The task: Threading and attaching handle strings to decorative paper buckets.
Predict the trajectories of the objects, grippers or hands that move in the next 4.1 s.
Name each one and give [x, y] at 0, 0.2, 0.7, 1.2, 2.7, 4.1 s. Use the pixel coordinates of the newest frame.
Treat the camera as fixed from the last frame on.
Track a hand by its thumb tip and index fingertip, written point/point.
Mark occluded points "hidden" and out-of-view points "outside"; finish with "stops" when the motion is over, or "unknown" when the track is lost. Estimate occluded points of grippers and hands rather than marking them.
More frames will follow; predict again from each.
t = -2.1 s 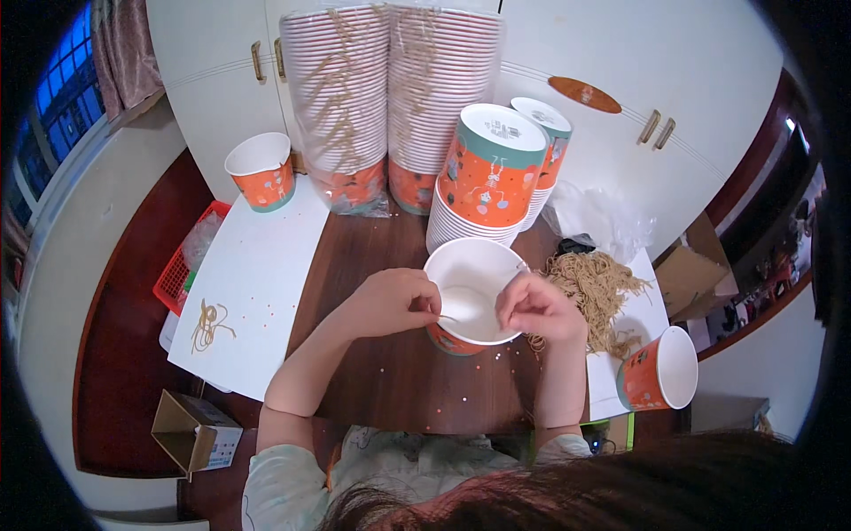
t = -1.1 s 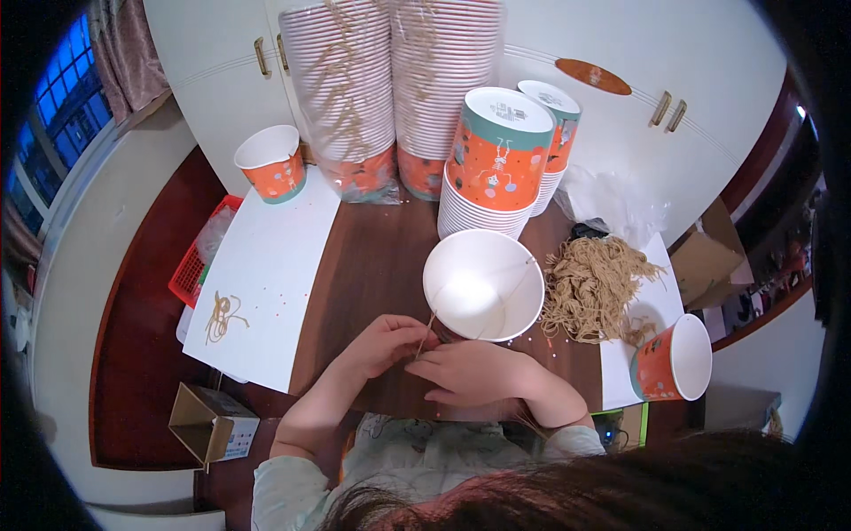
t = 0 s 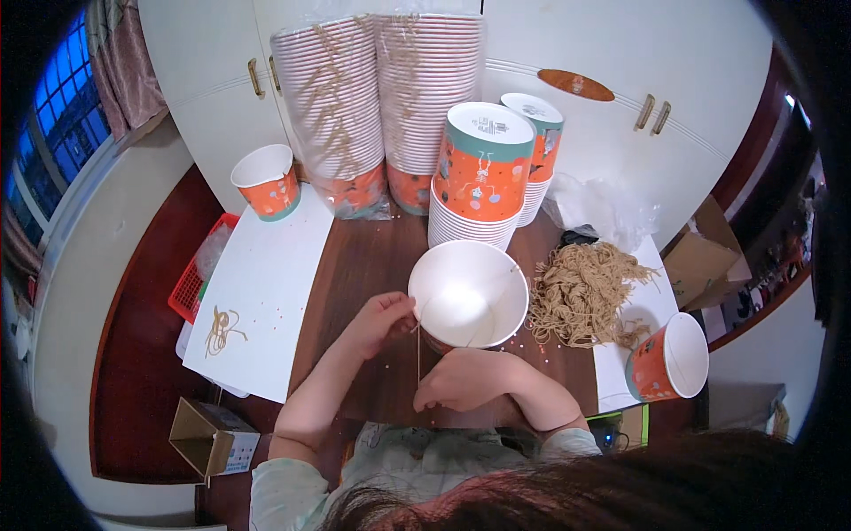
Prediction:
orange Halloween paper bucket: [468, 297] [468, 300] [364, 236] [368, 286] [316, 247] [283, 238]
orange Halloween paper bucket: [484, 161] [484, 161] [484, 161] [484, 161] [484, 161] [494, 119]
tan twine string: [419, 353] [416, 354] [359, 334] [348, 350] [331, 305] [345, 276]
left hand: [414, 300]/[413, 310] [417, 286]/[409, 297] [330, 293]/[323, 298] [328, 335]/[326, 332] [308, 322]/[300, 306] [323, 248]/[318, 222]
right hand: [443, 401]/[426, 406] [439, 403]/[420, 406] [397, 378]/[372, 360] [381, 366]/[364, 358] [360, 308]/[352, 296] [511, 132]/[538, 105]

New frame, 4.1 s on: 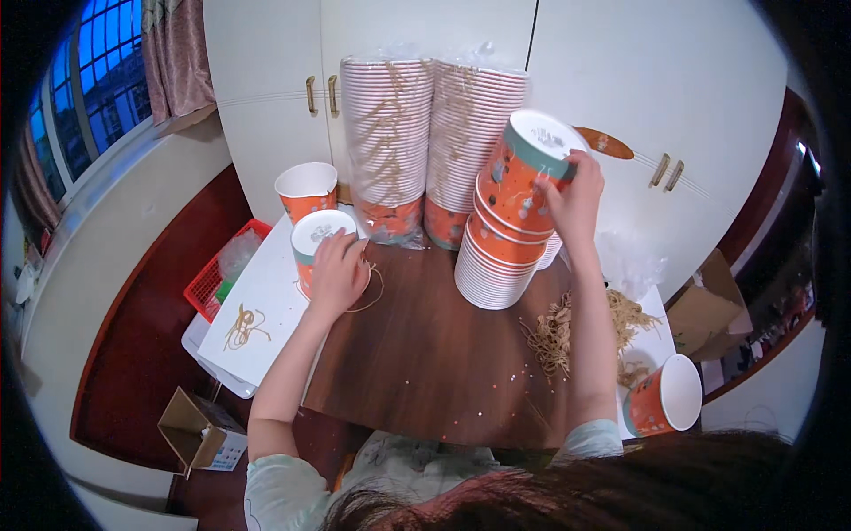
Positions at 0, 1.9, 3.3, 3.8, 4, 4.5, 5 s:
orange Halloween paper bucket: [531, 170] [505, 217] [477, 274] [459, 318] [469, 321] [467, 329] [495, 345]
tan twine string: hidden hidden hidden hidden [518, 329] [551, 296] [478, 323]
left hand: [362, 264]/[362, 240] [462, 280]/[460, 246] [485, 319]/[487, 307] [487, 364]/[486, 352] [500, 364]/[493, 347] [436, 303]/[433, 287] [457, 311]/[473, 309]
right hand: [544, 182]/[569, 161] [561, 271]/[573, 267] [534, 282]/[537, 272] [539, 313]/[538, 307] [525, 328]/[526, 321] [557, 265]/[557, 264] [488, 323]/[488, 316]

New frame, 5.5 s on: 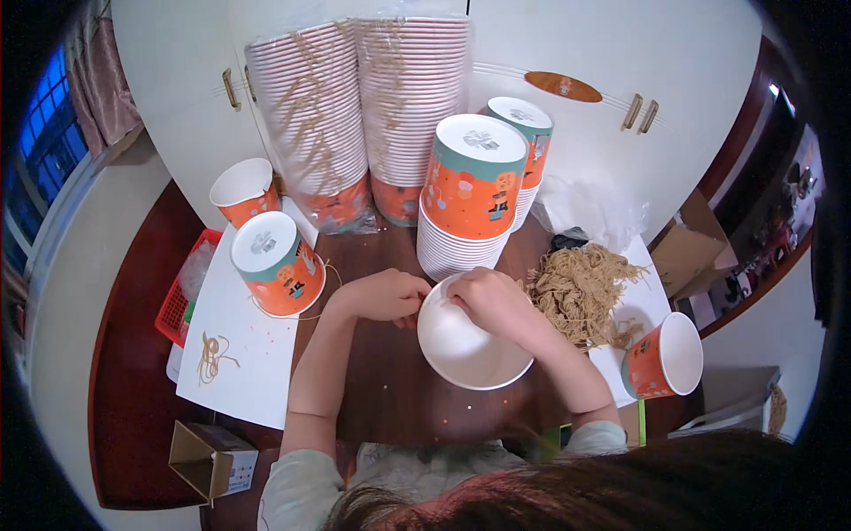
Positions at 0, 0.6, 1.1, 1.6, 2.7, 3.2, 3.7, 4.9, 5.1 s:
tan twine string: [444, 299] [436, 303] [437, 302] [437, 302] [445, 304] [418, 294] [411, 293] [459, 286] [452, 321]
left hand: [416, 303]/[430, 306] [417, 312]/[425, 310] [421, 314]/[424, 310] [424, 313]/[423, 309] [425, 306]/[425, 309] [395, 289]/[395, 294] [391, 286]/[386, 290] [396, 273]/[399, 276] [416, 272]/[421, 266]
right hand: [458, 304]/[457, 294] [447, 304]/[449, 300] [446, 303]/[451, 301] [443, 305]/[450, 305] [444, 311]/[446, 308] [446, 309]/[452, 306] [454, 307]/[456, 302] [555, 268]/[541, 268] [531, 264]/[515, 268]

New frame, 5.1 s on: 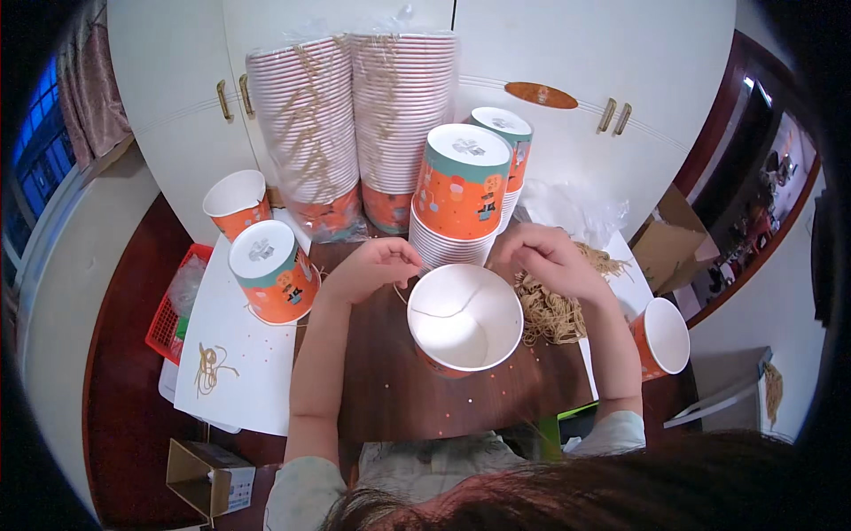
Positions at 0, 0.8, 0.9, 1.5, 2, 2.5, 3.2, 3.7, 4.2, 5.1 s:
tan twine string: [452, 313] [405, 295] [406, 295] [390, 301] [401, 299] [411, 284] stops
left hand: [415, 270]/[419, 265] [416, 268]/[419, 269] [414, 266]/[415, 266] [402, 285]/[401, 273] [408, 280]/[399, 264] [400, 298]/[395, 291] [405, 300]/[400, 293] [402, 274]/[407, 267] [404, 281]/[414, 276] [408, 282]/[424, 253]
right hand: [522, 255]/[508, 259] [430, 282]/[431, 275] [432, 274]/[432, 270] [410, 300]/[419, 293] [412, 289]/[419, 282] [417, 285]/[422, 282] [416, 284]/[423, 284] [417, 284]/[421, 282] [418, 282]/[425, 280] [422, 289]/[421, 274]

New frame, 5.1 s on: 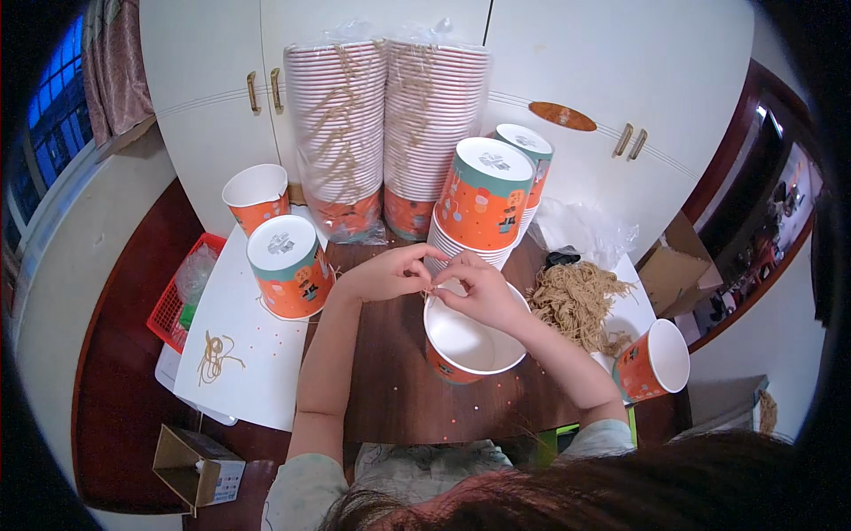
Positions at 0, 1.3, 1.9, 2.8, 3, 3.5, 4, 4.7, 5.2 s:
left hand: [426, 287]/[443, 261] [424, 284]/[425, 283] [432, 291]/[432, 286] [418, 286]/[419, 283] [426, 280]/[427, 274] [430, 286]/[430, 279] [434, 290]/[433, 283] [433, 283]/[438, 287] [436, 281]/[440, 285]

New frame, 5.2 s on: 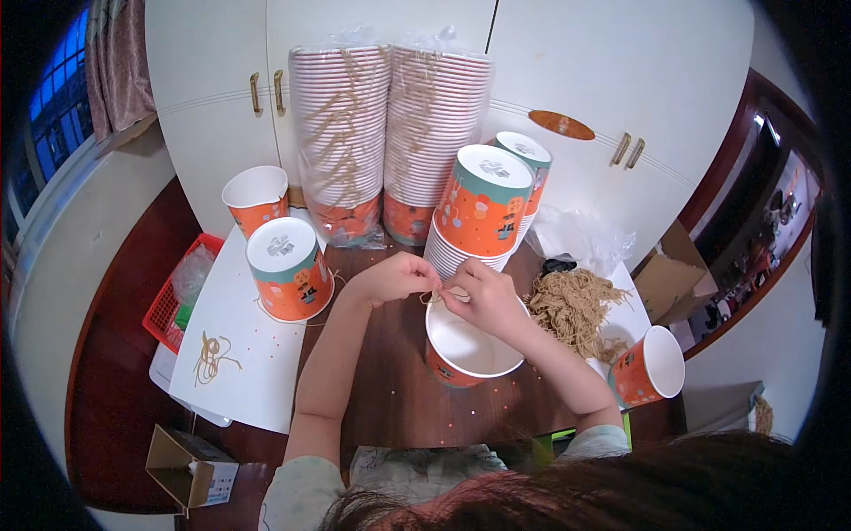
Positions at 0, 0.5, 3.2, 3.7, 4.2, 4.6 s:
tan twine string: [431, 297] [436, 297] [439, 295] [444, 292] [442, 309] [451, 304]

